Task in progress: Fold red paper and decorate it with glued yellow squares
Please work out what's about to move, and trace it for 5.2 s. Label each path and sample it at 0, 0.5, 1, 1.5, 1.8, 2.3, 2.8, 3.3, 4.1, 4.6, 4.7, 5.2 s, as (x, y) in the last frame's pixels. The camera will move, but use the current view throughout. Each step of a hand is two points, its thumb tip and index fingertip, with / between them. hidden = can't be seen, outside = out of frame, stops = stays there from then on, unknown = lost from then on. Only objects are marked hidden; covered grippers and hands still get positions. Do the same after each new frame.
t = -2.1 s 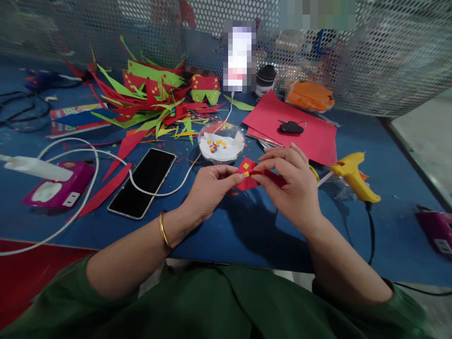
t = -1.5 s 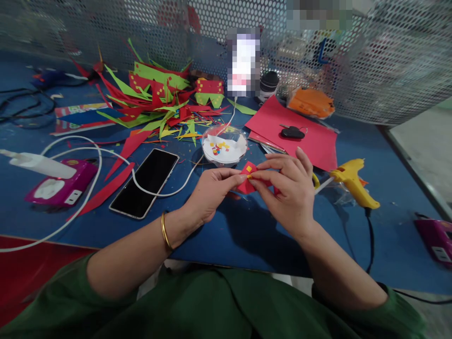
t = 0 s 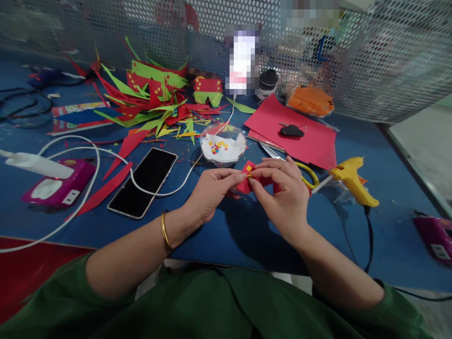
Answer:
red paper cutout with yellow diamonds: (246, 181) (245, 181) (258, 185) (255, 188) (255, 189) (257, 187) (262, 183) (267, 174) (266, 168) (265, 154) (258, 151) (251, 163)
yellow hot glue gun: (352, 178) (352, 178) (352, 178) (352, 178) (352, 178) (352, 178) (352, 178) (354, 171) (377, 170) (316, 127) (298, 130) (278, 145)
small yellow paper square: (249, 175) (247, 175) (248, 180) hidden hidden hidden (252, 177) (243, 163) (238, 160) (243, 148) (242, 148) (239, 161)
left hand: (252, 174)/(251, 179) (249, 173)/(250, 178) (253, 174)/(250, 180) (255, 180)/(248, 186) (254, 181)/(248, 186) (254, 181)/(247, 186) (255, 177)/(249, 184) (245, 172)/(244, 173) (240, 168)/(239, 170) (250, 154)/(245, 160) (251, 154)/(244, 161) (245, 169)/(245, 172)
right hand: (253, 178)/(252, 177) (253, 177)/(247, 178) (261, 172)/(259, 162) (255, 177)/(254, 167) (256, 177)/(255, 167) (257, 175)/(257, 167) (264, 171)/(264, 163) (344, 171)/(356, 162) (359, 181)/(380, 188) (281, 141)/(285, 141) (269, 144)/(274, 144) (259, 156)/(264, 157)

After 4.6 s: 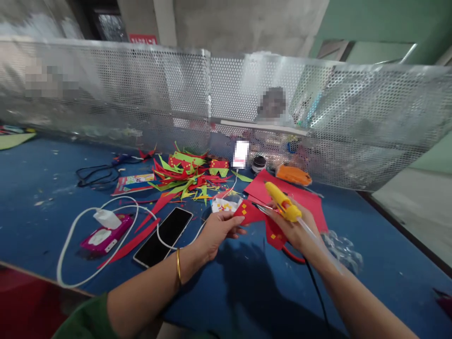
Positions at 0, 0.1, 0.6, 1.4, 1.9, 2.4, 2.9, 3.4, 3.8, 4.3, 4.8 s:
red paper cutout with yellow diamonds: (258, 217) (254, 214) (251, 223) (244, 202) stops
yellow hot glue gun: (283, 202) (276, 203) (268, 210) (264, 240) stops
small yellow paper square: (244, 212) (243, 212) (242, 221) (231, 202) stops
left hand: (248, 217)/(246, 220) (249, 216)/(245, 221) (246, 228)/(247, 230) (236, 212)/(236, 213) (236, 212)/(237, 211) (237, 211)/(237, 209) stops
right hand: (266, 209)/(271, 208) (260, 210)/(265, 210) (256, 217)/(260, 218) (249, 238)/(254, 238) (249, 238)/(255, 240) (248, 237)/(254, 239) (248, 237)/(257, 243) stops

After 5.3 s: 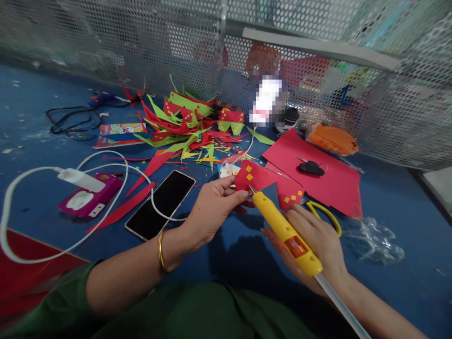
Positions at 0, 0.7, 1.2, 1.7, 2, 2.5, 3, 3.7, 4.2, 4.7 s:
red paper cutout with yellow diamonds: (270, 178) (270, 178) (269, 177) (269, 176) (268, 176) (264, 177) (276, 179) (240, 159) (222, 144) (210, 142)
yellow hot glue gun: (288, 234) (288, 236) (288, 235) (290, 235) (292, 237) (314, 211) (402, 215) (384, 231) (393, 238) (393, 238)
small yellow paper square: (249, 176) (249, 177) (249, 176) (249, 176) (246, 176) (247, 177) (249, 175) (213, 159) (194, 152) (186, 150)
left hand: (257, 191)/(257, 180) (255, 193)/(256, 181) (256, 192)/(256, 181) (256, 192)/(255, 183) (254, 191)/(254, 183) (254, 192)/(253, 188) (258, 192)/(254, 188) (222, 174)/(221, 170) (208, 166)/(205, 160) (199, 163)/(197, 160)
right hand: (266, 225)/(285, 238) (267, 225)/(281, 235) (267, 225)/(281, 235) (268, 226)/(282, 234) (268, 227)/(286, 237) (285, 209)/(294, 211) (378, 223)/(395, 235) (374, 242)/(389, 252) (282, 194)/(274, 193) (248, 176)/(247, 180)

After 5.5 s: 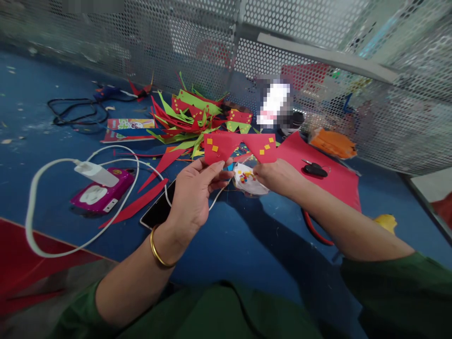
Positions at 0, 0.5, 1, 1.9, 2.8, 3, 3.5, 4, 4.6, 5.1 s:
red paper cutout with yellow diamonds: (239, 139) (248, 143) (324, 203) (311, 211) (308, 210) (306, 209) (306, 208) (308, 208) (308, 209) (310, 210)
small yellow paper square: (215, 148) (222, 151) (307, 200) (305, 212) (301, 210) (300, 209) (299, 209) (301, 208) stops
small yellow paper square: hidden (276, 191) (346, 227) (313, 221) (301, 220) stops
left hand: (227, 161)/(224, 158) (236, 165)/(230, 161) (314, 217)/(306, 213) (308, 227)/(304, 225) (303, 226)/(302, 224) (300, 225)/(300, 223) (299, 224)/(301, 224) (301, 224)/(301, 224) (306, 224)/(304, 226) (305, 222)/(301, 224)
right hand: (259, 175)/(258, 178) (279, 193)/(276, 194) (357, 231)/(345, 231) (322, 221)/(317, 223) (306, 220)/(305, 221) (306, 220)/(305, 223) (306, 219)/(309, 220) (309, 221)/(309, 224) (308, 222)/(309, 225) (310, 221)/(314, 222)

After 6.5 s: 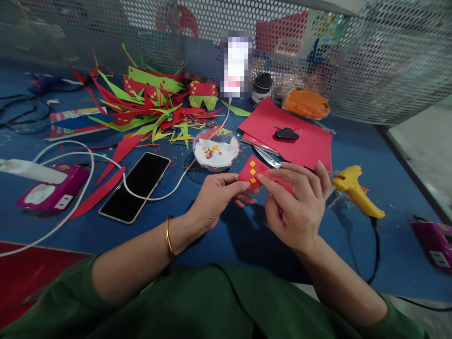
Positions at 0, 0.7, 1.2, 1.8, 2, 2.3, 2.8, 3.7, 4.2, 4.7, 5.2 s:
red paper cutout with yellow diamonds: (263, 174) (266, 176) (264, 173) (264, 173) (264, 173) (268, 177) (264, 183) (267, 182) (264, 181) (265, 183) (267, 184)
right hand: (271, 191)/(259, 178) (269, 181)/(271, 173) (261, 184)/(263, 184) (264, 186)/(259, 187) (264, 187)/(259, 187) (280, 178)/(276, 167) (274, 179)/(272, 174) (277, 178)/(276, 171) (273, 179)/(272, 178) (274, 180)/(271, 173) (274, 180)/(270, 173)

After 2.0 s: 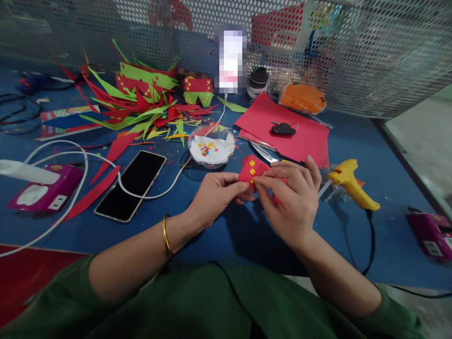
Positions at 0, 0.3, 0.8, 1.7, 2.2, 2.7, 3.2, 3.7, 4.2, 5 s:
red paper cutout with yellow diamonds: (259, 169) (264, 172) (260, 178) (262, 177) (260, 176) (261, 179) (262, 179) (264, 177) (268, 171) (276, 172)
small yellow paper square: (252, 171) (252, 171) (249, 175) (253, 172) (249, 172) (248, 173) (248, 171) (252, 169) (249, 163) (253, 163)
small yellow paper square: (251, 181) (252, 180) hidden hidden hidden hidden hidden hidden hidden (251, 171)
left hand: (254, 184)/(257, 185) (254, 184)/(256, 184) (259, 181)/(252, 185) (258, 179)/(254, 184) (255, 179)/(252, 183) (252, 172)/(248, 183) (251, 174)/(245, 184) (251, 173)/(247, 184) (250, 172)/(242, 180) (229, 158)/(227, 176)
right hand: (260, 182)/(254, 183) (275, 173)/(271, 162) (269, 174)/(267, 169) (272, 173)/(272, 166) (268, 174)/(268, 173) (269, 175)/(267, 169) (269, 176)/(266, 168) (273, 174)/(269, 168) (284, 163)/(271, 166) (285, 170)/(277, 167)

